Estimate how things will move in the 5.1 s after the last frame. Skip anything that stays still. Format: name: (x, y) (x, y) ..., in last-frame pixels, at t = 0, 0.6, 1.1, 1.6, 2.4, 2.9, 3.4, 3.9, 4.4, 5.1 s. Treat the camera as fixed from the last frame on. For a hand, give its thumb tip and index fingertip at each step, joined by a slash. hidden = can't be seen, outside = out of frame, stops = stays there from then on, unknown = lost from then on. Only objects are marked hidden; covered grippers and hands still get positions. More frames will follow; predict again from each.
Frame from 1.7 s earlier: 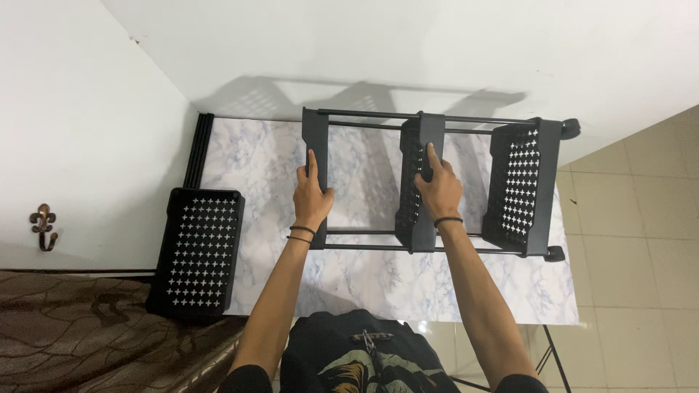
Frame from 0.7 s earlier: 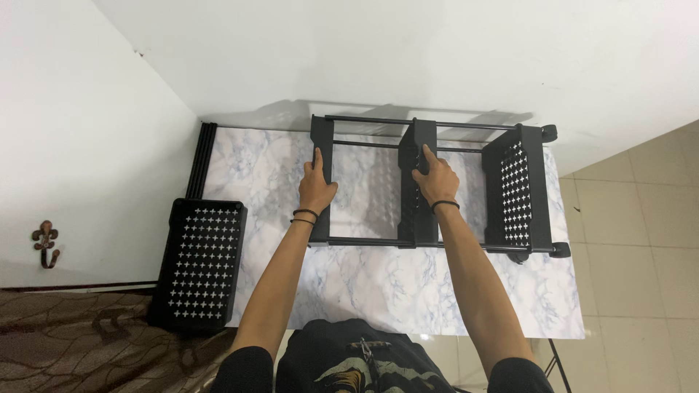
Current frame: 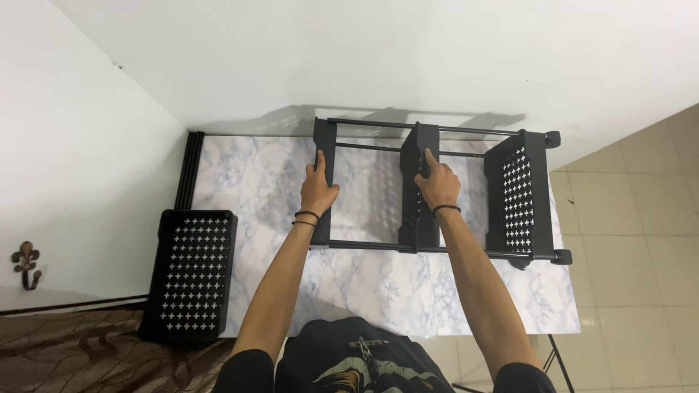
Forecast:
black wheeled tiered cart frame: (423, 190) (431, 190) stops
left hand: (333, 189)/(318, 150) (341, 191)/(325, 152) (340, 186)/(327, 154) (327, 216)/(324, 215) (321, 217)/(322, 233) stops
right hand: (418, 178)/(427, 149) (425, 179)/(433, 151) (418, 177)/(439, 148) (350, 253)/(354, 242) (343, 256)/(357, 252) (342, 252)/(356, 254) (342, 257)/(358, 257) (343, 252)/(361, 257) (343, 257)/(359, 258) (341, 249)/(366, 252)

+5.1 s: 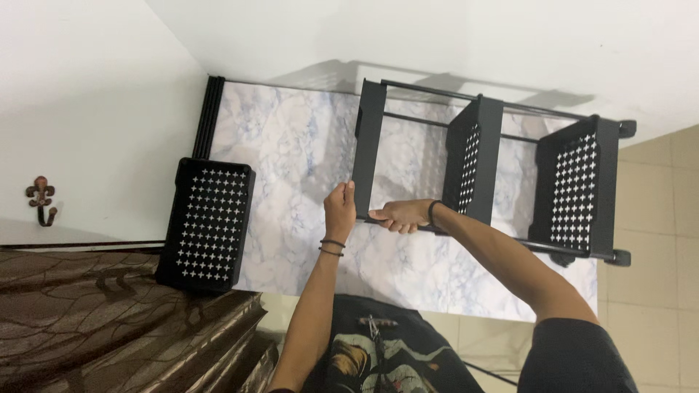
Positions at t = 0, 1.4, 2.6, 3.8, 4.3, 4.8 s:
right hand: (369, 215)/(395, 221) (405, 213)/(414, 201) (365, 222)/(378, 228) stops

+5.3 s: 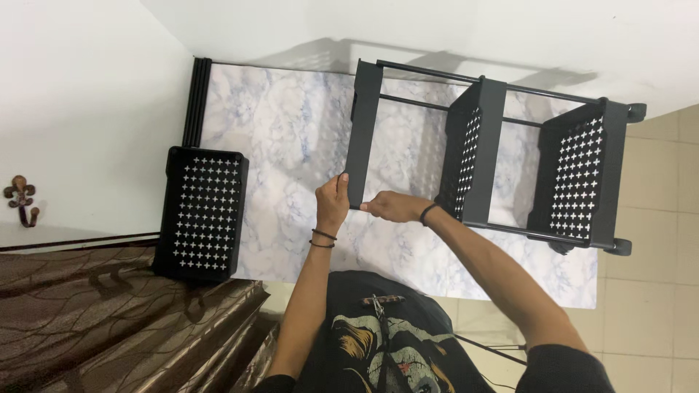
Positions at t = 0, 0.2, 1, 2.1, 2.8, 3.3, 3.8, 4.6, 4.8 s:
left hand: (344, 173)/(344, 190) (343, 171)/(343, 187) (344, 172)/(343, 191) (343, 173)/(342, 191) (342, 171)/(340, 192) (341, 174)/(340, 180) (352, 184)/(341, 175) (365, 179)/(351, 174) (364, 179)/(353, 173)
right hand: (363, 205)/(386, 215) (362, 210)/(376, 213) (363, 211)/(380, 214) (363, 202)/(390, 211) (364, 210)/(382, 209) (435, 199)/(445, 189) (386, 216)/(400, 207) (358, 200)/(377, 217) (358, 199)/(383, 217)

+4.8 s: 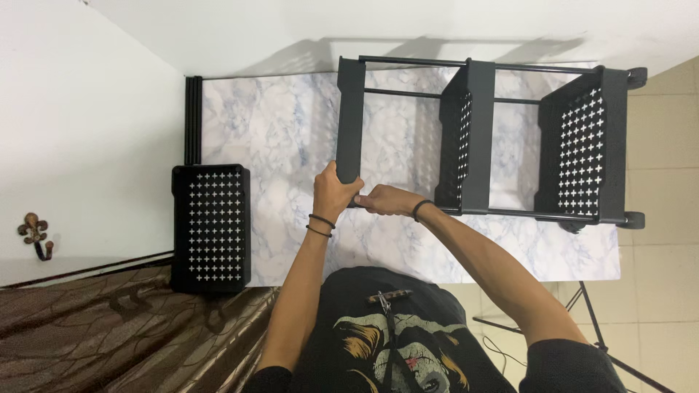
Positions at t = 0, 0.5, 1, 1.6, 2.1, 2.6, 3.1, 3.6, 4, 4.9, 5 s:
black wheeled tiered cart frame: (471, 138) (471, 138) (470, 138) (472, 140) (473, 142) (470, 144) (466, 144) (465, 143) (463, 143) stops
black perforated plastic basket: (349, 132) (349, 133) (347, 132) (350, 133) (348, 133) (347, 136) (344, 138) (342, 140) (341, 142) stops
left hand: (358, 178)/(346, 174) (356, 178)/(344, 176) (356, 178)/(343, 175) (357, 179)/(345, 173) (355, 179)/(341, 176) (353, 181)/(339, 181) (353, 185)/(339, 184) (355, 183)/(335, 172) (336, 193)/(336, 208) (320, 192)/(323, 213) (318, 192)/(322, 212)
right hand: (355, 198)/(382, 213) (356, 198)/(381, 216) (354, 205)/(373, 213) (354, 204)/(377, 215) (352, 209)/(375, 214) (351, 211)/(369, 209) (349, 216)/(372, 215) (356, 215)/(365, 214) (351, 216)/(361, 213) (339, 221)/(359, 221) (338, 221)/(360, 221)

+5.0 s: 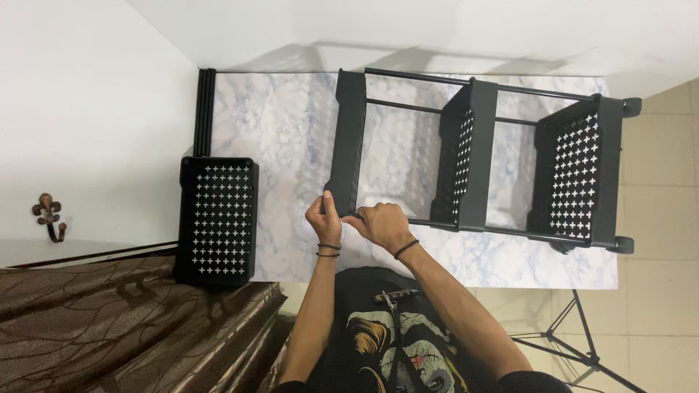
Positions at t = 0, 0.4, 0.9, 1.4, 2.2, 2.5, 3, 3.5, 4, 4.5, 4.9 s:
black wheeled tiered cart frame: (470, 155) (471, 156) (467, 154) (465, 159) (461, 159) (465, 160) (477, 165) (477, 179) (480, 184) (472, 167) (467, 149)
black perforated plastic basket: (347, 143) (344, 144) (346, 144) (341, 148) (340, 149) (343, 150) (344, 161) (335, 174) (327, 174) (320, 160) (320, 141)
left hand: (326, 191)/(329, 212) (323, 191)/(326, 211) (325, 197)/(329, 213) (348, 230)/(331, 216) (345, 225)/(333, 219) (344, 224)/(335, 215) (347, 226)/(340, 222) (337, 220)/(330, 222) (332, 198)/(320, 208) (321, 158)/(310, 173) (319, 137)/(305, 151)
right hand: (345, 221)/(366, 222) (343, 217)/(367, 220) (347, 218)/(357, 215) (457, 237)/(477, 222) (426, 229)/(456, 222) (433, 229)/(464, 222) (456, 228)/(491, 223) (460, 227)/(500, 217) (469, 210)/(513, 201) (462, 167)/(506, 156) (456, 146)/(497, 141)

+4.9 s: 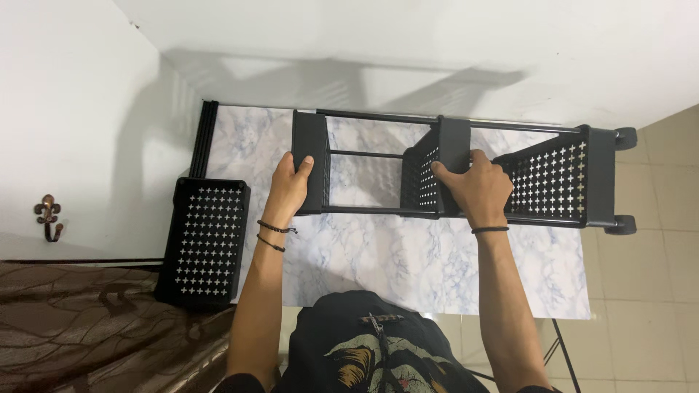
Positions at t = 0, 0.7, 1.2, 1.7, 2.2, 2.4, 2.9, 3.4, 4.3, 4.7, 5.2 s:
black wheeled tiered cart frame: (443, 168) (441, 159) (431, 152) (426, 150) stops
black perforated plastic basket: (311, 162) (314, 149) (309, 142) (305, 140) (308, 141) (307, 144) (308, 144) (308, 145) (305, 144) (293, 149) (272, 148)
left hand: (311, 157)/(296, 171) (310, 137)/(302, 149) (308, 125)/(303, 137) (303, 125)/(306, 130) (307, 138)/(302, 145) (307, 138)/(302, 147) (304, 135)/(297, 156) (298, 132)/(297, 155) (293, 132)/(292, 155) (271, 134)/(272, 156) (248, 141)/(247, 167)
right hand: (434, 166)/(469, 162) (432, 148)/(464, 153) (426, 135)/(453, 142) (419, 131)/(453, 129) (316, 178)/(326, 177) (316, 180)/(329, 182) (315, 185)/(337, 183) (316, 172)/(348, 187) (313, 171)/(353, 188) (316, 176)/(349, 189) (316, 173)/(338, 178)

